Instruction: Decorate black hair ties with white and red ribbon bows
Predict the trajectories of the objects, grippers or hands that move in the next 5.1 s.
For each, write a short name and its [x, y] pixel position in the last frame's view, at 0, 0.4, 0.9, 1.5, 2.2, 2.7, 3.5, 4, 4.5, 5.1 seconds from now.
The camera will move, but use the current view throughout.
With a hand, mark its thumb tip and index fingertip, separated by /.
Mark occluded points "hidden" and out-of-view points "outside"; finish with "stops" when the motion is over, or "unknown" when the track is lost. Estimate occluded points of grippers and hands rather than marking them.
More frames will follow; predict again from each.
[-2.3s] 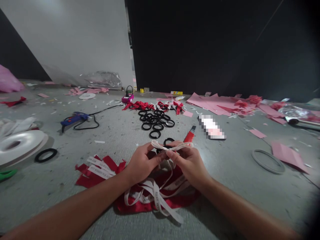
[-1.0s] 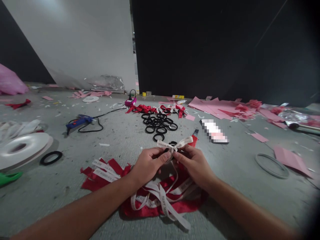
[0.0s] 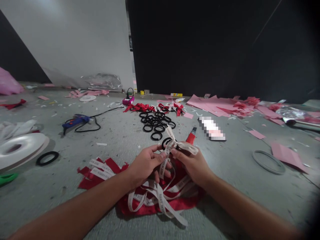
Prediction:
black hair tie with white ribbon bow: [174, 145] [173, 146] [167, 153] [166, 151] [191, 121] [184, 110] stops
plain black hair tie: [167, 143] [167, 143] [167, 143] [167, 143] [167, 143] [167, 143] [167, 143] [167, 143] [173, 139] [162, 139]
left hand: [169, 154]/[168, 150] [168, 152]/[167, 156] [167, 154]/[164, 156] [169, 155]/[166, 152] [167, 161]/[167, 145] [166, 163]/[171, 150] [155, 144]/[156, 143] [156, 147]/[156, 145] [162, 150]/[163, 149] [161, 146]/[162, 151]
right hand: [172, 150]/[172, 152] [169, 155]/[170, 152] [168, 159]/[170, 157] [169, 153]/[168, 148] [191, 117]/[191, 121] [185, 104]/[185, 105] [186, 133]/[188, 134] [174, 157]/[175, 152] [175, 151]/[171, 150] [183, 145]/[185, 150]

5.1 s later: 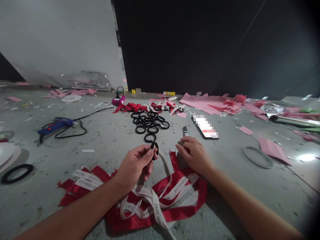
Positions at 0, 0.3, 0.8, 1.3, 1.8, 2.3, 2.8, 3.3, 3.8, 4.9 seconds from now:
red utility knife: [186, 135] [185, 141] [165, 162] [166, 165] [170, 163] [172, 161] [173, 159] [175, 158] [172, 160] [177, 164]
plain black hair tie: [154, 149] [155, 149] [158, 152] [160, 156] [159, 154] [158, 154] [157, 153] [156, 155] [159, 156] [166, 162]
left hand: [155, 150]/[156, 155] [155, 150]/[155, 156] [157, 154]/[152, 158] [158, 159]/[151, 161] [157, 159]/[150, 159] [157, 155]/[151, 157] [156, 153]/[151, 157] [156, 153]/[152, 158] [157, 158]/[153, 160] [166, 161]/[163, 169]
right hand: [178, 146]/[180, 151] [188, 147]/[184, 133] [169, 168]/[161, 154] [169, 169]/[161, 157] [171, 167]/[168, 160] [173, 166]/[171, 160] [174, 165]/[172, 157] [175, 163]/[172, 156] [172, 165]/[170, 158] [170, 166]/[166, 163]

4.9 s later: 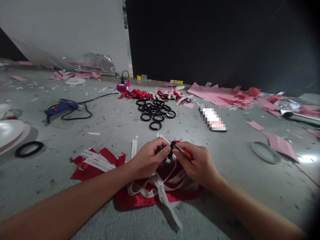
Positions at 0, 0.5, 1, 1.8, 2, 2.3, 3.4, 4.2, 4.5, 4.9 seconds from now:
red utility knife: [183, 151] [181, 155] [181, 154] [205, 131] [204, 136] [205, 137] [202, 137] stops
plain black hair tie: [171, 149] [170, 151] [170, 152] [167, 141] [165, 141] [166, 144] [166, 146] [167, 145] [166, 147] [158, 140]
left hand: [173, 148]/[169, 155] [173, 151]/[167, 156] [171, 153]/[168, 157] [166, 142]/[166, 147] [166, 141]/[164, 146] [165, 141]/[162, 149] [167, 143]/[164, 150] [167, 150]/[167, 144] [165, 147]/[168, 148] [164, 148]/[159, 146]
right hand: [176, 153]/[172, 150] [177, 155]/[171, 151] [177, 155]/[173, 152] [197, 132]/[197, 137] [196, 138]/[197, 143] [197, 139]/[199, 145] [189, 138]/[190, 134] [181, 147]/[189, 146] stops

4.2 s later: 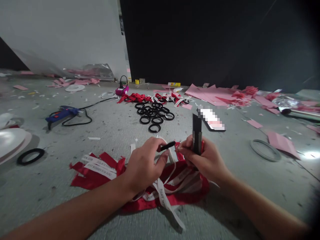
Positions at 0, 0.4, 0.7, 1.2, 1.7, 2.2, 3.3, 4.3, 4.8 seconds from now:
red utility knife: [197, 139] [198, 140] [199, 139] [199, 138] [199, 139] [194, 150] [185, 154] [177, 155] [177, 153]
plain black hair tie: [166, 147] [165, 149] [158, 142] [159, 145] [158, 148] [165, 148] [164, 149] [162, 149] [161, 149]
left hand: [166, 152]/[166, 147] [165, 149]/[167, 150] [164, 150]/[158, 148] [163, 145]/[159, 153] [163, 151]/[161, 140] [172, 156]/[175, 153] [168, 147]/[165, 151] [168, 151]/[164, 153] [166, 148]/[164, 152]
right hand: [180, 149]/[187, 147] [180, 149]/[187, 150] [181, 149]/[188, 148] [181, 148]/[188, 147] [181, 149]/[188, 148] [178, 155]/[181, 152] [177, 159]/[176, 151] [174, 161]/[173, 156] [174, 159]/[173, 152]

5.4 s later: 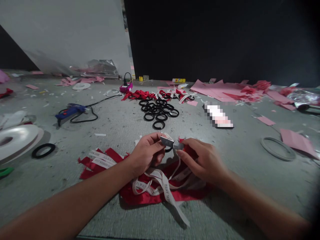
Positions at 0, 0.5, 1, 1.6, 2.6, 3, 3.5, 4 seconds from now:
left hand: [170, 140]/[167, 144] [167, 138]/[164, 142] [166, 135]/[162, 139] [166, 135]/[167, 137] [167, 138]/[165, 141] [169, 144]/[168, 145] stops
right hand: [180, 152]/[180, 149] [180, 150]/[180, 148] [180, 149]/[181, 148] [180, 150]/[182, 151] [180, 151]/[180, 148] [179, 153]/[180, 151] [178, 154]/[180, 152] [179, 152]/[185, 155]

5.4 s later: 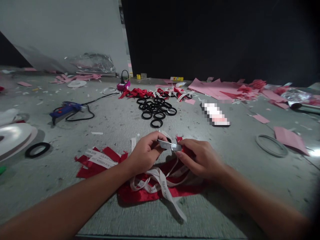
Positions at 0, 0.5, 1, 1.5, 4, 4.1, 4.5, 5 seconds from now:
red utility knife: [181, 148] [181, 150] [182, 148] [186, 139] [213, 136] stops
plain black hair tie: [166, 143] [166, 143] [166, 143] [164, 143] [168, 138] [172, 136] [189, 125] [182, 131]
white printed ribbon strip: [162, 180] [162, 180] [162, 180] [162, 180] [162, 180] [162, 180] [164, 180] [146, 102]
left hand: [166, 147]/[167, 147] [164, 148]/[167, 149] [162, 146]/[167, 148] [164, 137]/[162, 141] [145, 208]/[155, 188] [145, 208]/[155, 188] [164, 174]/[166, 178] [163, 73]/[158, 86]
right hand: [178, 154]/[180, 154] [178, 156]/[183, 158] [179, 154]/[183, 154] [183, 143]/[188, 148] [174, 144]/[171, 144] [176, 142]/[172, 142] [190, 130]/[188, 129] [189, 129]/[188, 127]

